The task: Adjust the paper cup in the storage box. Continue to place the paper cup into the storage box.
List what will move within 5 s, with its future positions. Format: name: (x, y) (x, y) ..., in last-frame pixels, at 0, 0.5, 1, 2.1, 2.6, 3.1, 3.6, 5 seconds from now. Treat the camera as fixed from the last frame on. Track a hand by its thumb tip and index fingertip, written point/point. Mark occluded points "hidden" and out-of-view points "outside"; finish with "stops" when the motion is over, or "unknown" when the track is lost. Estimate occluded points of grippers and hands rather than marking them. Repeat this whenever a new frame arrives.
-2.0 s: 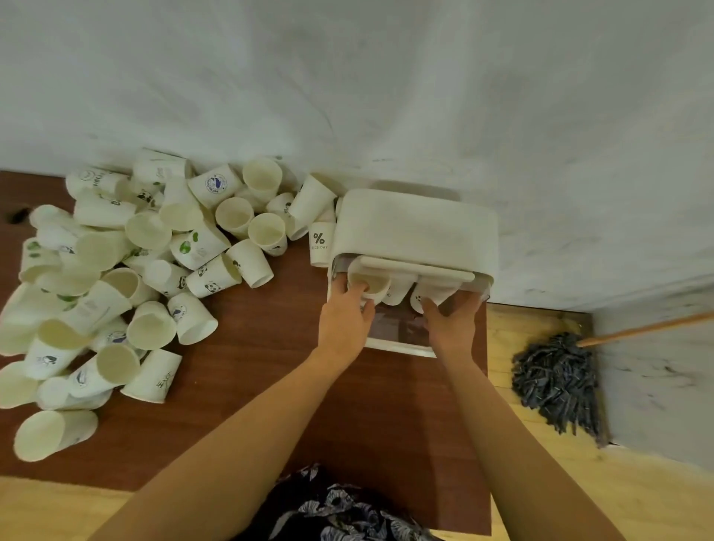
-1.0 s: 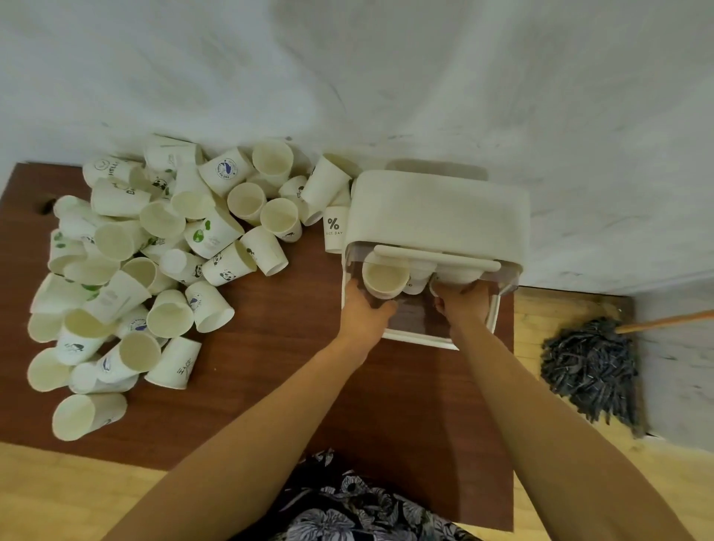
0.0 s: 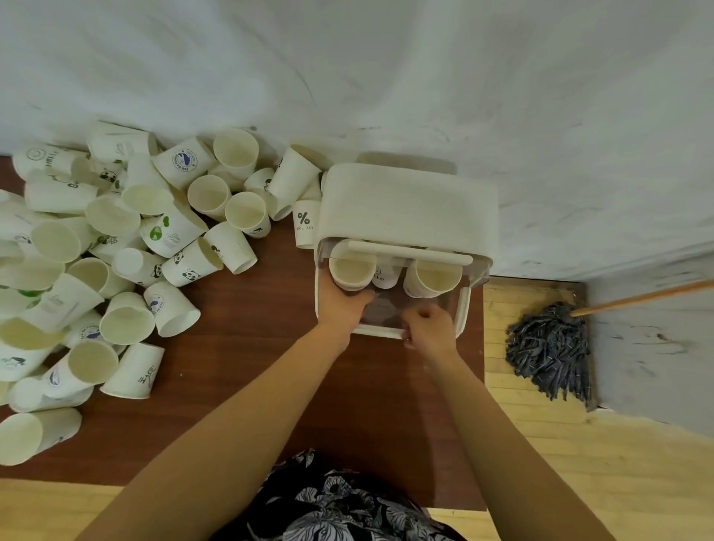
white paper cup with blue logo: (171, 309) (171, 309) (171, 309) (171, 309) (171, 309) (171, 309) (171, 309) (217, 322)
left hand: (377, 292)/(348, 261) (370, 267)/(346, 259) (347, 278)/(338, 269) (341, 274)/(340, 273) (352, 265)/(350, 263) (345, 285)/(346, 290) (166, 323)/(167, 311) (132, 321)/(128, 324)
right hand: (405, 314)/(406, 314) (382, 281)/(405, 259) (377, 274)/(377, 273) (383, 292)/(406, 284) (441, 282)/(436, 276) (405, 307)/(412, 293) (239, 350)/(240, 342) (219, 343)/(228, 334)

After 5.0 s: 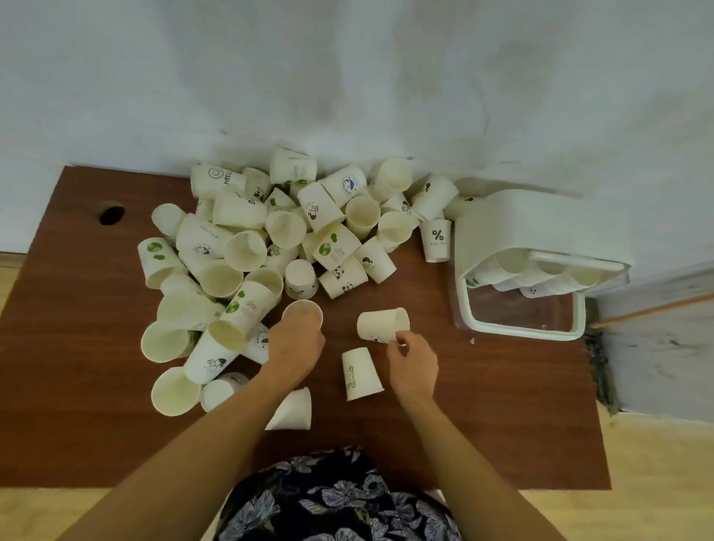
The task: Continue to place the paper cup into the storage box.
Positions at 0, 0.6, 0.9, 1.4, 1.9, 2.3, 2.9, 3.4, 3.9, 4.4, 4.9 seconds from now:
white paper cup with dark print: (302, 317) (454, 300) (501, 294) (491, 303) stops
white paper cup with blue logo: (383, 325) (499, 325) (546, 310) (528, 308) (524, 310) (524, 310) (524, 310) (524, 310) (524, 310) (524, 310) hidden
white paper cup with black lettering: (361, 374) (361, 374) (361, 374) (361, 374) (361, 374) (370, 380) (379, 394) (370, 393) (370, 396) (405, 359) (536, 321)
white paper cup with blue logo: (290, 411) (290, 411) (290, 411) (290, 411) (290, 411) (290, 411) (290, 411) (290, 411) (285, 453) (365, 362) (460, 313)
left hand: (320, 323)/(314, 326) (463, 316)/(462, 306) (515, 306)/(515, 302) (506, 318)/(507, 309) (409, 343)/(412, 336) (329, 393)/(320, 377) (306, 408)/(302, 400) (309, 448)/(316, 433) (294, 451)/(307, 442) (359, 368)/(359, 368) (461, 327)/(462, 324)
right hand: (395, 342)/(397, 335) (505, 348)/(507, 339) (550, 326)/(547, 319) (536, 325)/(532, 316) (445, 362)/(435, 349) (378, 398)/(366, 362) (392, 400)/(390, 371) (388, 394)/(381, 372) (397, 410)/(380, 389) (412, 380)/(410, 374) (541, 342)/(540, 331)

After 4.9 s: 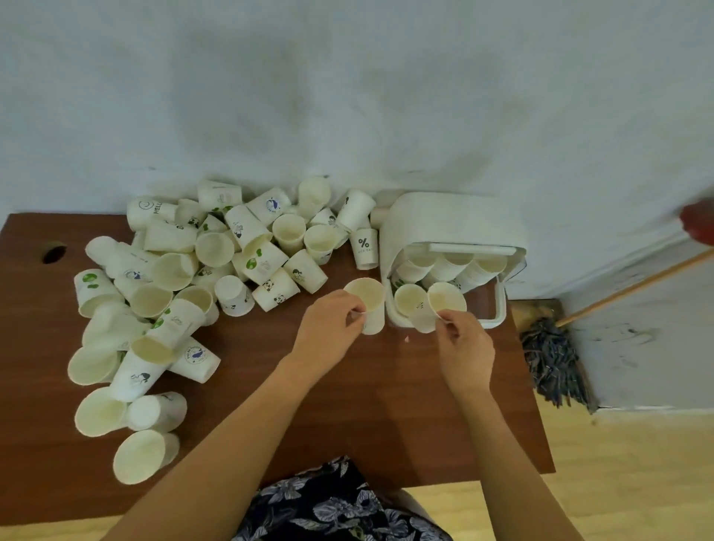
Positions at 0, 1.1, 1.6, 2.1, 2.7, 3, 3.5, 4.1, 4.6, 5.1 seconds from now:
white paper cup with blue logo: (366, 305) hidden (410, 303) (410, 303) (410, 303) (410, 303) hidden hidden hidden hidden
white paper cup with green leaves: (261, 260) (261, 260) (265, 252) (269, 243) (371, 277) (413, 277) (414, 293) stops
white paper cup with dark print: (321, 242) (321, 242) (321, 242) (325, 242) (421, 280) (471, 289) (454, 294) (448, 299) stops
left hand: (362, 315)/(364, 313) (349, 290)/(340, 278) (278, 261)/(282, 244) (265, 249)/(268, 247) (366, 283)/(363, 283) (415, 292)/(413, 289) (427, 300)/(421, 298) (370, 294)/(370, 294) (287, 286)/(278, 259) (284, 299)/(278, 269)
right hand: (441, 323)/(440, 313) (398, 288)/(395, 285) (339, 263)/(335, 257) (329, 252)/(327, 256) (424, 300)/(424, 291) (473, 309)/(468, 300) (472, 306)/(465, 299) (418, 302)/(409, 298) (333, 284)/(327, 278) (305, 282)/(298, 254)

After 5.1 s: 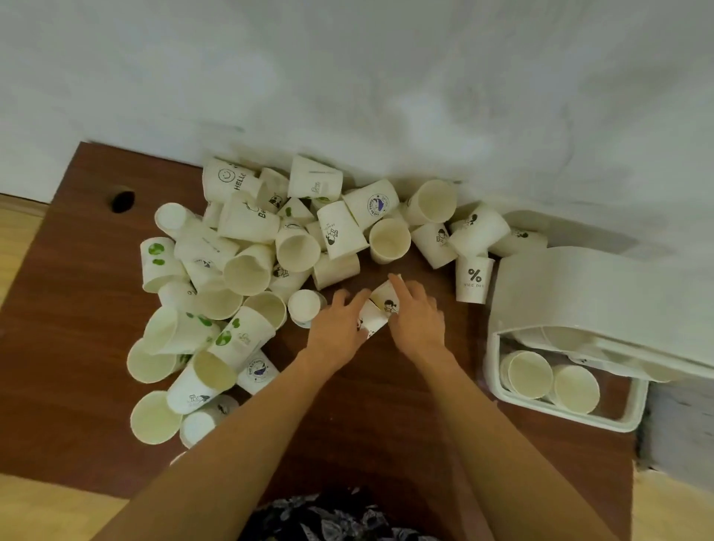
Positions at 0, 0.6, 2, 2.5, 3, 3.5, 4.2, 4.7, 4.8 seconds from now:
white paper cup with panda print: (369, 318) (384, 349) (530, 376) stops
white paper cup with panda print: (387, 297) (434, 343) (585, 393) (577, 392) (577, 392) (577, 392) (577, 392) hidden hidden
white paper cup: (266, 311) (266, 311) (266, 311) (266, 311) (266, 311) (266, 311) (348, 360) (487, 358) (518, 363)
white paper cup with panda print: (307, 308) (307, 308) (307, 308) (307, 308) (307, 308) (320, 324) (389, 383) (565, 401) (601, 410)
left hand: (366, 329)/(366, 288) (387, 355)/(380, 354) (538, 404)/(536, 388) (352, 337)/(346, 320) (254, 341)/(254, 308) (258, 341)/(256, 330) (347, 378)/(341, 373) (501, 407)/(502, 391) (536, 415)/(535, 403)
right hand: (395, 314)/(394, 274) (449, 366)/(450, 359) (606, 434)/(598, 416) (457, 368)/(447, 355) (323, 333)/(314, 299) (322, 339)/(324, 311) (379, 417)/(406, 361) (578, 448)/(587, 441) (613, 455)/(616, 448)

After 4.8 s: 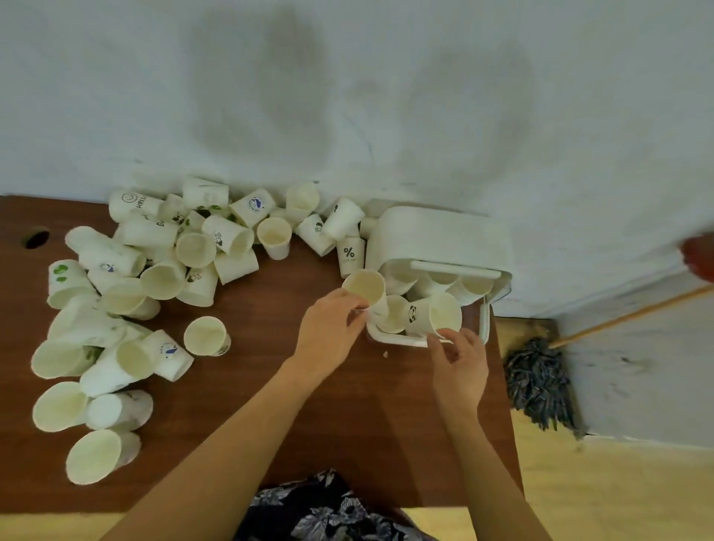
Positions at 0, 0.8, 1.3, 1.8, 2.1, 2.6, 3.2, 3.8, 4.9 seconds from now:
white paper cup: (367, 292) (394, 312) (394, 312) (394, 312) (394, 312) (394, 312) (394, 312) hidden hidden
white paper cup with green print: (207, 337) (207, 337) (207, 337) (207, 319) (219, 309) (241, 301) (360, 297) (396, 310) (393, 313)
white paper cup with small print: (274, 236) (274, 236) (274, 236) (274, 236) (275, 233) (294, 256) (431, 304) (440, 311) (431, 315)
left hand: (366, 311)/(367, 305) (371, 320)/(371, 315) (235, 329)/(222, 321) (207, 311)/(204, 319) (205, 301)/(201, 307) (227, 297)/(223, 301) (361, 308)/(363, 301) (412, 320)/(412, 307) (202, 279)/(191, 267)
right hand: (431, 334)/(434, 330) (432, 327)/(426, 318) (317, 325)/(309, 319) (262, 283)/(260, 273) (266, 250)/(269, 237) (292, 261)/(296, 257) (427, 325)/(430, 318) (456, 330)/(450, 319) (283, 278)/(277, 278)

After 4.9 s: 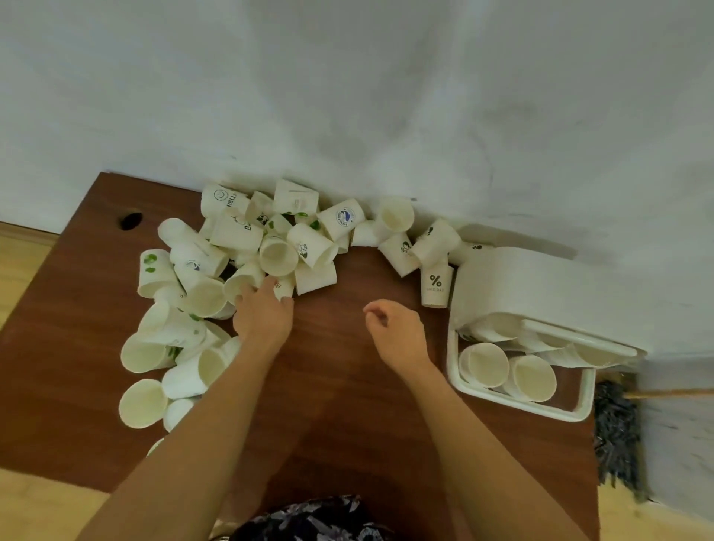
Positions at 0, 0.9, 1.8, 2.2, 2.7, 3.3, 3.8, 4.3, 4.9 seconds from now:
white paper cup: (278, 255) (275, 257) (477, 345) (486, 358) (486, 365) stops
white paper cup with panda print: (312, 245) (330, 252) (537, 380) (566, 371) (534, 379) stops
white paper cup with dark logo: (194, 375) (194, 375) (194, 375) (194, 375) (194, 375) (194, 375) (195, 384) (202, 374) (232, 344)
white paper cup with blue logo: (231, 349) (231, 349) (231, 349) (231, 349) (231, 349) (231, 349) (231, 349) (240, 362) (312, 355)
left hand: (284, 296)/(274, 280) (267, 273)/(261, 251) (491, 378)/(497, 365) (507, 387)/(508, 377) (454, 384)/(455, 377) (227, 384)/(233, 360) (195, 394)/(203, 363) (195, 374)/(198, 364) (222, 357)/(225, 352)
right hand: (371, 312)/(363, 310) (333, 267)/(328, 262) (549, 411)/(550, 398) (577, 409)/(570, 396) (504, 401)/(497, 390) (283, 415)/(280, 409) (235, 392)/(243, 360) (236, 379)/(241, 342) (296, 379)/(300, 377)

